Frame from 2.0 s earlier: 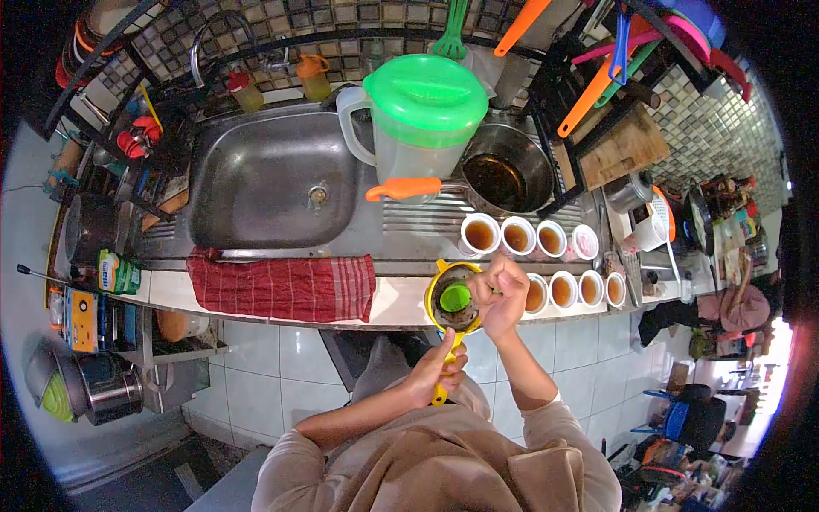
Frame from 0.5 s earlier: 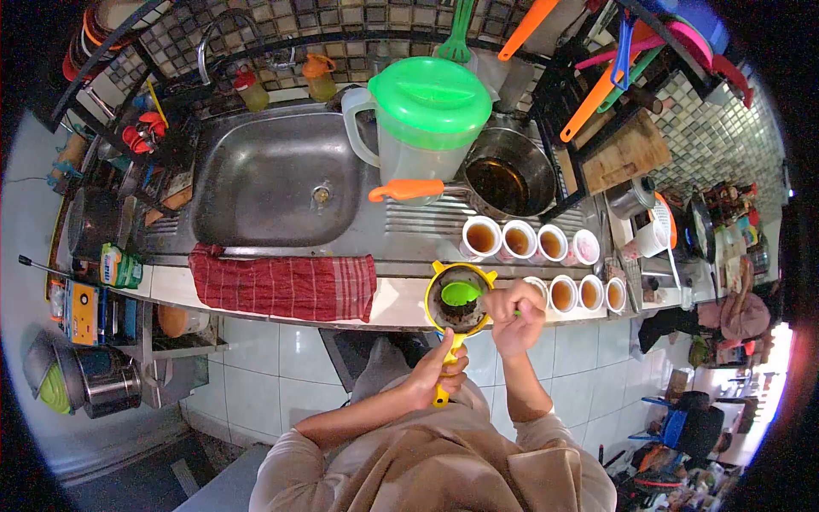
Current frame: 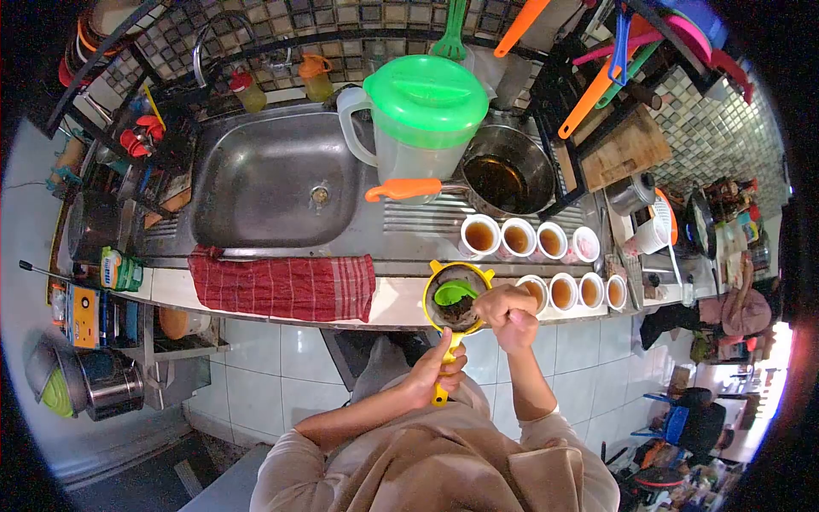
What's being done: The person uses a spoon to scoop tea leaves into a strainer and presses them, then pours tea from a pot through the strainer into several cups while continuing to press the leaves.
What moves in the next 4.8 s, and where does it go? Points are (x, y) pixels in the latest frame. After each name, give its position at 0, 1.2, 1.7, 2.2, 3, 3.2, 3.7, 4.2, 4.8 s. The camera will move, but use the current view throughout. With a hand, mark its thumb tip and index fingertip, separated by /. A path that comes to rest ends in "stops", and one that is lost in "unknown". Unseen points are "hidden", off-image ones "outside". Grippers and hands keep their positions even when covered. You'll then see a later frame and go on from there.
right hand: (517, 312)/(506, 323) (521, 353)/(506, 353) (507, 366)/(497, 360) (511, 367)/(499, 363) (500, 364)/(493, 359) (504, 371)/(493, 365) (493, 379)/(483, 372) (533, 360)/(518, 360) (532, 362)/(519, 358)

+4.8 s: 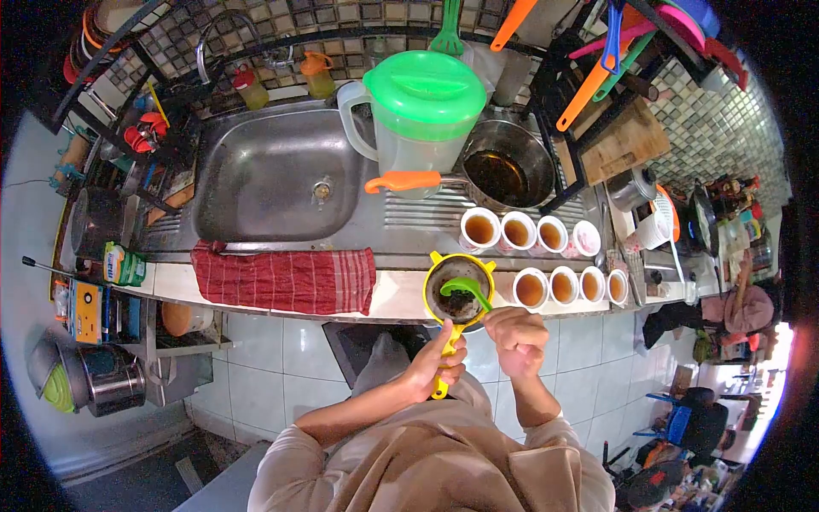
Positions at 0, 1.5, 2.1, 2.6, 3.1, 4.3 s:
right hand: (530, 350)/(518, 348) (528, 354)/(513, 348) (522, 348)/(511, 349) (518, 343)/(508, 340) (526, 339)/(519, 345) (539, 309)/(526, 321)

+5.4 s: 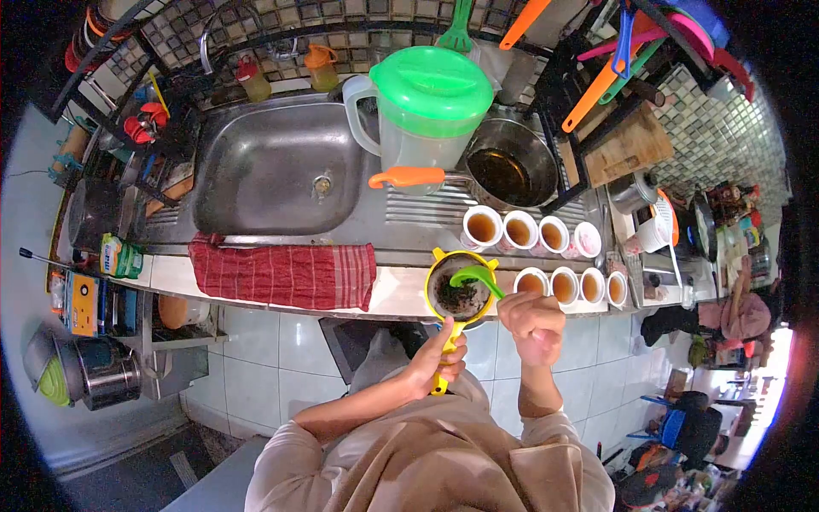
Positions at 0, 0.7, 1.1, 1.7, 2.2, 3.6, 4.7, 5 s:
green plastic spoon: (482, 275) (479, 280) (478, 281) (460, 291) (465, 283) (470, 284) (451, 291) (451, 289)
right hand: (538, 333)/(526, 335) (472, 358)/(469, 354) (477, 356)/(469, 357) (511, 348)/(492, 355) (517, 338)/(498, 346) (529, 333)/(514, 343) (507, 293)/(503, 322) (507, 275)/(506, 305)

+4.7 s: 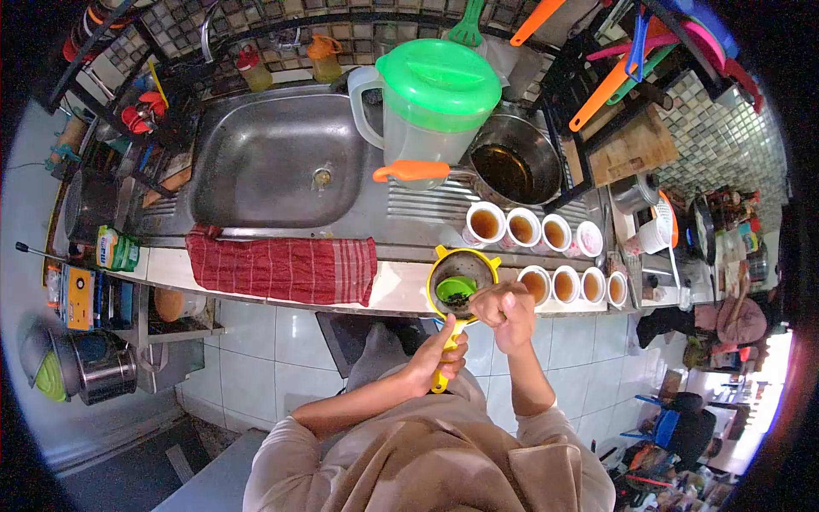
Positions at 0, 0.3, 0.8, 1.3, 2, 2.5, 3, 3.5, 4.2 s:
green plastic spoon: (457, 289) (457, 286) (465, 282) (470, 296) (469, 295) (443, 289) (444, 279) (450, 274) (505, 298)
left hand: (450, 314)/(458, 346) (450, 315)/(459, 345) (450, 314)/(457, 345) (451, 315)/(459, 346) (447, 315)/(455, 345) (447, 315)/(455, 345) (446, 311)/(453, 345) (446, 313)/(452, 345) (465, 328)/(459, 349)
right hand: (515, 293)/(509, 321) (514, 274)/(511, 304) (524, 275)/(504, 303) (551, 323)/(524, 343) (542, 318)/(514, 337) (473, 260)/(484, 286) (466, 224)/(468, 262) (498, 219)/(488, 257) (575, 372)/(542, 371)

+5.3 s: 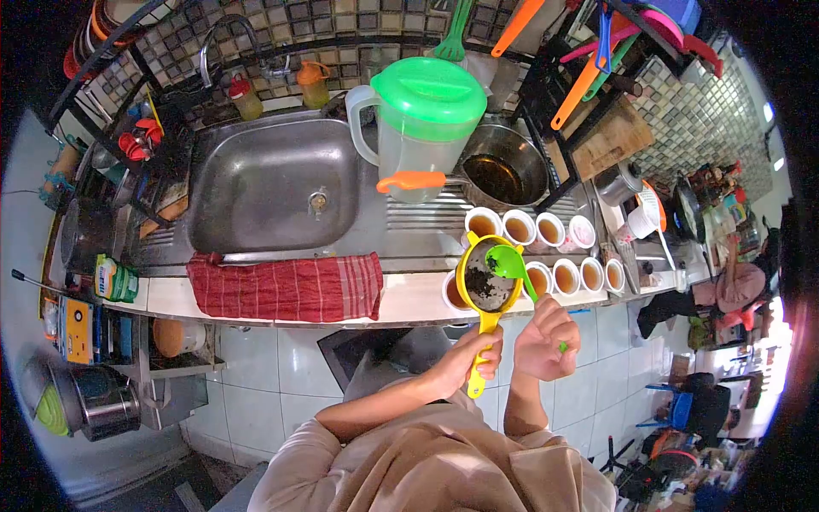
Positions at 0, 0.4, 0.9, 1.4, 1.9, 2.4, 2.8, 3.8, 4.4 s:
yellow tea strainer: (489, 296) (492, 297) (484, 299) (470, 303) (467, 305) (465, 303) (463, 304) hidden (475, 308)
green plastic spoon: (523, 276) (525, 274) (514, 278) (490, 282) (467, 282) (461, 277) (463, 275) (463, 278) (481, 291)
left hand: (499, 335)/(498, 341) (505, 338)/(507, 338) (492, 331)/(494, 342) (467, 322)/(474, 342) stops
right hand: (573, 352)/(550, 345) (574, 350)/(552, 345) (571, 345)/(549, 342) (558, 330)/(536, 334) (494, 266)/(511, 289) (466, 230)/(477, 262) (486, 220)/(483, 255) (495, 227)/(493, 264) (540, 263)/(524, 299)

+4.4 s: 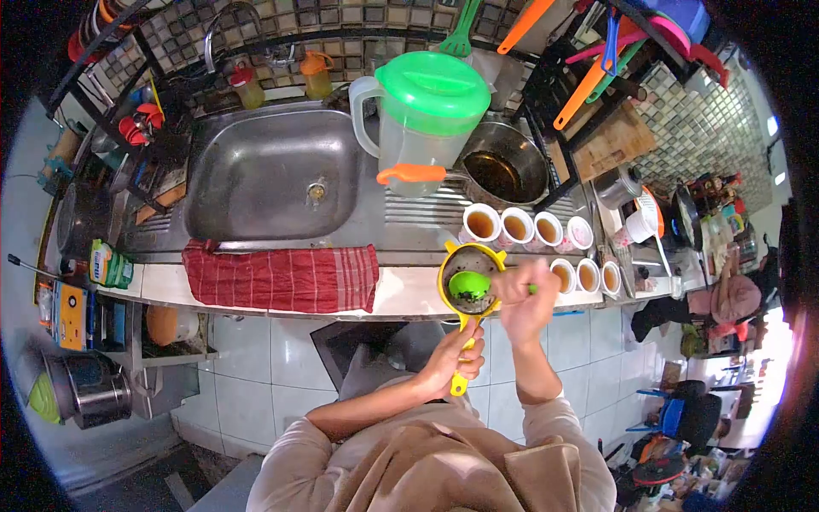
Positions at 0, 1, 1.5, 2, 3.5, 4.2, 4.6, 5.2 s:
yellow tea strainer: (471, 303) (490, 288) (526, 192) (513, 168) (502, 167) (510, 155) stops
green plastic spoon: (479, 285) (531, 275) (565, 190) (557, 164) (527, 157) (538, 152) (537, 151) (531, 169)
left hand: (471, 320)/(475, 340) (493, 318)/(499, 329) (518, 215)/(509, 227) (504, 172)/(492, 174) (492, 176)/(479, 167) (497, 171)/(487, 160) (496, 174)/(488, 159) (495, 179)/(490, 168)
right hand: (538, 260)/(522, 295) (589, 312)/(582, 309) (590, 227)/(583, 215) (571, 181)/(563, 174) (543, 171)/(540, 170) (554, 194)/(551, 183) (552, 196)/(549, 185) (564, 177)/(555, 178)

